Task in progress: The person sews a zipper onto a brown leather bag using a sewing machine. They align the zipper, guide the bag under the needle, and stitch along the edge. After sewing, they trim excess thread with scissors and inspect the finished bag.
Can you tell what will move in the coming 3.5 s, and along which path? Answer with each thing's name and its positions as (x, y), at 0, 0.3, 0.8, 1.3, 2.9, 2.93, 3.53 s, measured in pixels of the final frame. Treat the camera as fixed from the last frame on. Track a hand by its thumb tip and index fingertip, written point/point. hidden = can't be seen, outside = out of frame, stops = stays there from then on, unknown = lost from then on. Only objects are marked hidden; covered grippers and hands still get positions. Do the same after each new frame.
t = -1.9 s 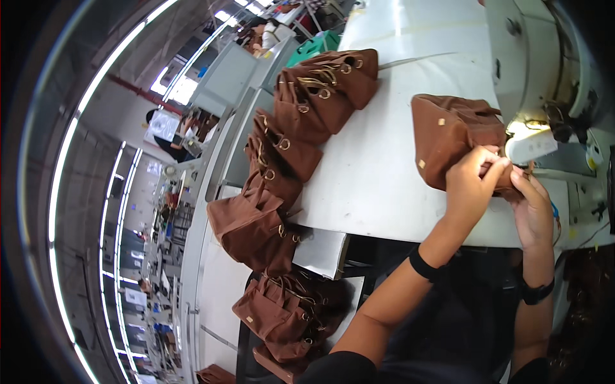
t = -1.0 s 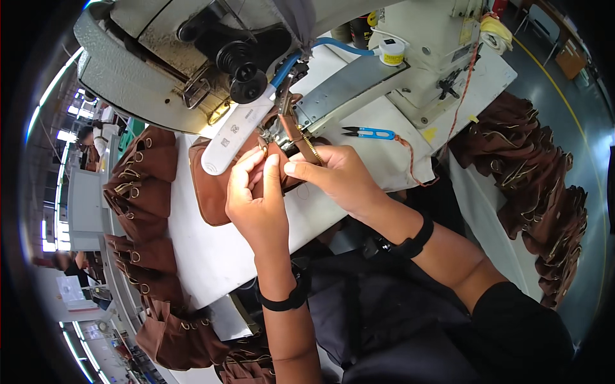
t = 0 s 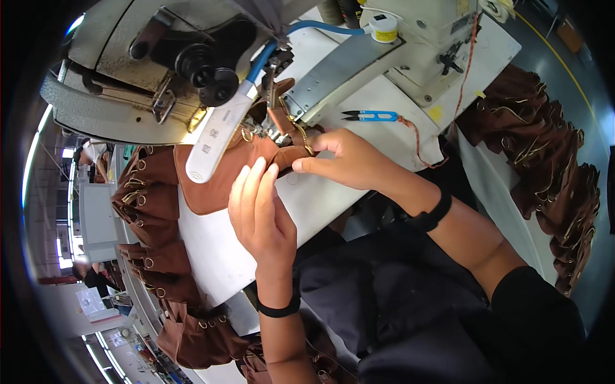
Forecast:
left hand: (272, 186)/(269, 165) (291, 196)/(272, 165) (273, 185)/(271, 165) (270, 179)/(269, 159) (282, 188)/(279, 154) (283, 189)/(280, 154) (280, 196)/(274, 146)
right hand: (299, 166)/(295, 162) (294, 163)/(293, 172) (269, 140)/(291, 157) (294, 130)/(301, 146) (303, 160)/(291, 161) (304, 159)/(292, 161) (304, 162)/(288, 159)

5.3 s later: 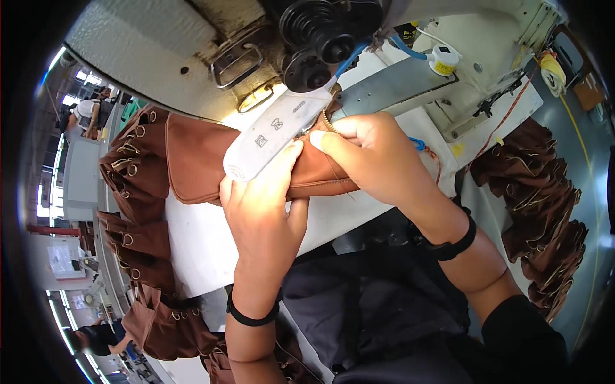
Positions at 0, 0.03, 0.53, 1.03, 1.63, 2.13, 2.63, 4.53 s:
brown leather zipper bag: (245, 161) (244, 162) (237, 160) (239, 154) (236, 151) (234, 155) (235, 152) (252, 149)
right hand: (322, 135)/(330, 159) (322, 135)/(333, 158) (325, 131)/(349, 149) (347, 118)/(333, 113) (327, 132)/(324, 118) (322, 131)/(320, 125) (326, 125)/(322, 124) unknown

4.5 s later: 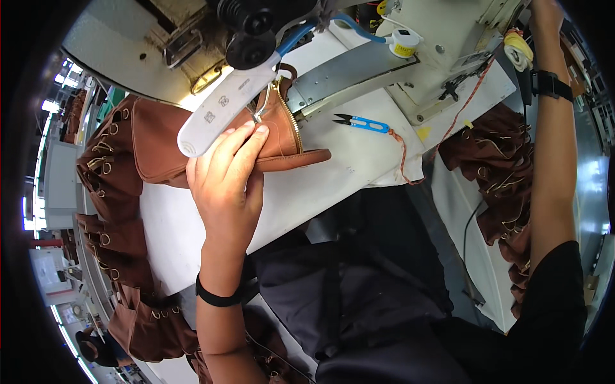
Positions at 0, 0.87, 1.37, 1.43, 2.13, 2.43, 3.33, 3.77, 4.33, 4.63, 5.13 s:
brown leather zipper bag: (211, 139) (210, 142) (203, 140) (202, 140) (195, 140) (196, 140) (193, 142) (198, 139) stops

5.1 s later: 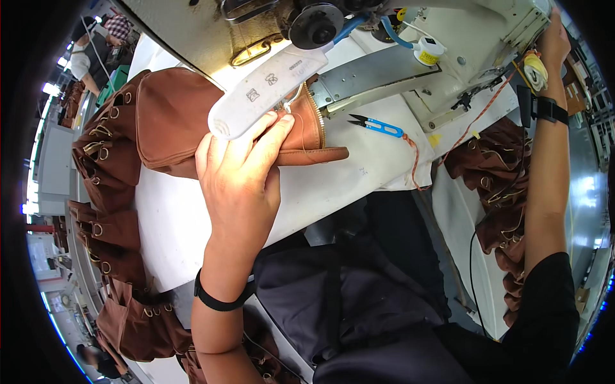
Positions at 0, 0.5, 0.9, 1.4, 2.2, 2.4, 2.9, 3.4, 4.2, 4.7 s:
brown leather zipper bag: (211, 123) (213, 120) (218, 111) (217, 111) (268, 124) (272, 119) (278, 106) stops
left hand: (261, 161)/(287, 120) (262, 159)/(287, 119) (286, 152)/(296, 115) (285, 156)/(292, 114) (291, 145)/(261, 91) (272, 144)/(249, 86) (249, 134)/(246, 85) (262, 147)/(280, 122) (260, 138)/(270, 121) (268, 141)/(277, 122)

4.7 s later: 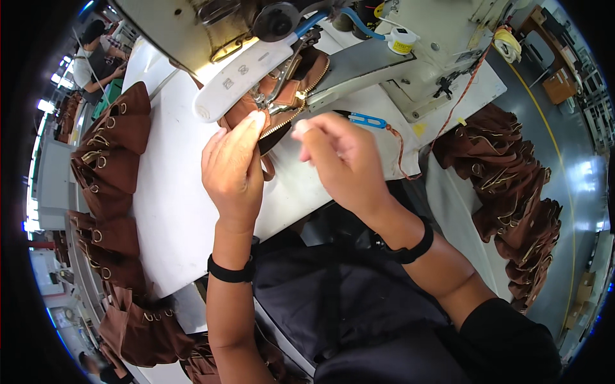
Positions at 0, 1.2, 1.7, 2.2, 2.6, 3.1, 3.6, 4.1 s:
brown leather zipper bag: (261, 101) (264, 105) (269, 99) (225, 86) (216, 88) (218, 95) (223, 75) (215, 76)
left hand: (254, 138)/(260, 118) (253, 143)/(262, 124) (249, 137)/(258, 120) (249, 135)/(257, 117) (251, 135)/(259, 117) (259, 142)/(235, 93) (247, 148)/(251, 93) (244, 118)/(251, 89)
right hand: (291, 129)/(294, 132) (277, 123)/(279, 142) (275, 113)/(270, 132) (300, 88)/(288, 91) (304, 75)/(286, 80) unknown

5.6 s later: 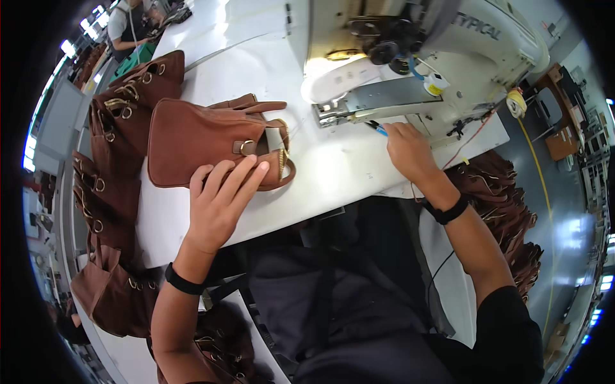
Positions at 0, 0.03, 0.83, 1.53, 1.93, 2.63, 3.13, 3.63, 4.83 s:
brown leather zipper bag: (211, 142) (210, 144) (214, 152) (214, 152) (214, 154) (207, 166) (202, 173) (202, 171) (210, 173)
blue thread snips: (381, 131) (382, 126) (287, 149) (290, 156) (298, 158) (370, 149) (380, 147) (385, 143) (395, 147)
left hand: (242, 188)/(258, 163) (244, 190)/(260, 164) (250, 191)/(264, 163) (252, 192)/(264, 164) (249, 193)/(264, 166) (165, 215)/(134, 189) (141, 246)/(153, 216) (126, 180)/(111, 165) (142, 139)/(151, 148)
right hand: (388, 141)/(385, 130) (389, 139)/(386, 129) (289, 148)/(302, 166) (287, 150)/(294, 171) (296, 154)/(300, 170) (362, 147)/(372, 150) (370, 145)/(377, 147) (372, 141)/(378, 146) (381, 144)/(387, 149)

